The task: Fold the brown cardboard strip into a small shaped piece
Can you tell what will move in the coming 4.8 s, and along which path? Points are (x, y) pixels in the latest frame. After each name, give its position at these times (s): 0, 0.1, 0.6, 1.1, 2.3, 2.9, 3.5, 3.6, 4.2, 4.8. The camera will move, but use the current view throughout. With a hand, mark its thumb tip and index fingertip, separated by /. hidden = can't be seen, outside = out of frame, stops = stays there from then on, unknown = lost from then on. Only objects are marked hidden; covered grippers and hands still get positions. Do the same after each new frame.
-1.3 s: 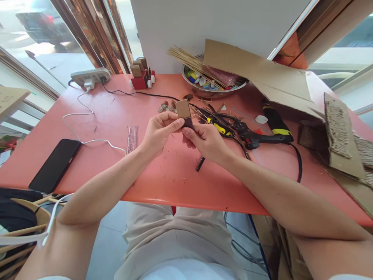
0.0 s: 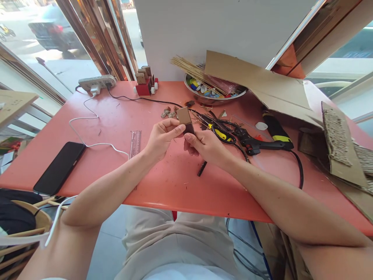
brown cardboard strip: (186, 121) (185, 122) (191, 126) (191, 135) (193, 129) (195, 132) (195, 129) (195, 129) (196, 130) (193, 128)
left hand: (193, 126)/(179, 128) (192, 125)/(177, 126) (200, 133)/(188, 130) (195, 134)/(186, 130) (201, 133)/(191, 131) (203, 136)/(191, 136) (204, 137)/(188, 136) (204, 141)/(189, 135) (203, 139)/(186, 135) (201, 136)/(191, 131)
right hand: (178, 132)/(187, 150) (178, 132)/(188, 141) (184, 129)/(193, 128) (186, 130)/(187, 132) (194, 127)/(194, 134) (190, 128)/(193, 138) (186, 131)/(189, 135) (188, 130)/(190, 135) (186, 132)/(190, 136) (187, 132)/(195, 134)

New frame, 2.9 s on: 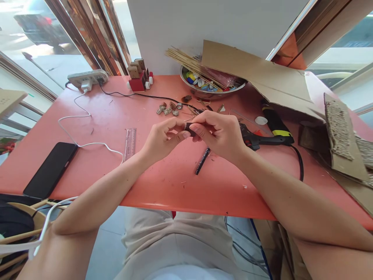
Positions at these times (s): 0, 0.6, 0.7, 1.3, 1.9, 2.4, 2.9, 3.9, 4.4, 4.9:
brown cardboard strip: (191, 128) (191, 126) (191, 126) (193, 127) (189, 125) (187, 130) (186, 130) (202, 109) (185, 128) (182, 135)
left hand: (199, 133)/(187, 134) (201, 134)/(184, 133) (201, 138)/(185, 132) (199, 136)/(182, 133) (197, 133)/(187, 128) (194, 133)/(184, 135) (187, 140)/(181, 141) (188, 126)/(183, 138) (188, 134)/(187, 130) (182, 141)/(177, 144)
right hand: (185, 125)/(190, 135) (181, 128)/(185, 132) (183, 127)/(186, 132) (182, 129)/(186, 133) (182, 129)/(191, 131) (179, 137)/(189, 137) (177, 138)/(193, 136) (199, 111)/(211, 115) (177, 128)/(193, 132) (176, 138)/(196, 143)

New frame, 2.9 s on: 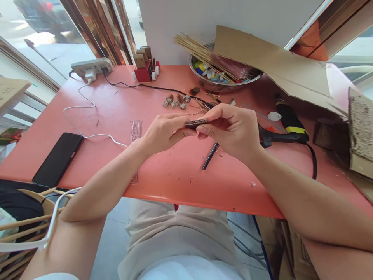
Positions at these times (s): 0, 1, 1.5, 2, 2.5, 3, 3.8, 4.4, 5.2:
brown cardboard strip: (196, 123) (215, 100) (195, 121) (190, 128) (187, 132) (188, 129) (195, 128) (192, 134) (194, 131)
left hand: (198, 133)/(188, 135) (198, 119)/(191, 131) (199, 127)/(195, 123) (190, 135)/(184, 138) (192, 137)/(184, 142) (208, 131)/(183, 139) (213, 129)/(187, 144) (212, 141)/(184, 152) (207, 124)/(185, 137)
right hand: (188, 131)/(203, 130) (213, 101)/(223, 107) (186, 121)/(202, 125) (184, 131)/(204, 137) (190, 131)/(208, 140) (191, 131)/(206, 139) (195, 130)/(208, 146) (190, 127)/(205, 150) (193, 133)/(192, 147)

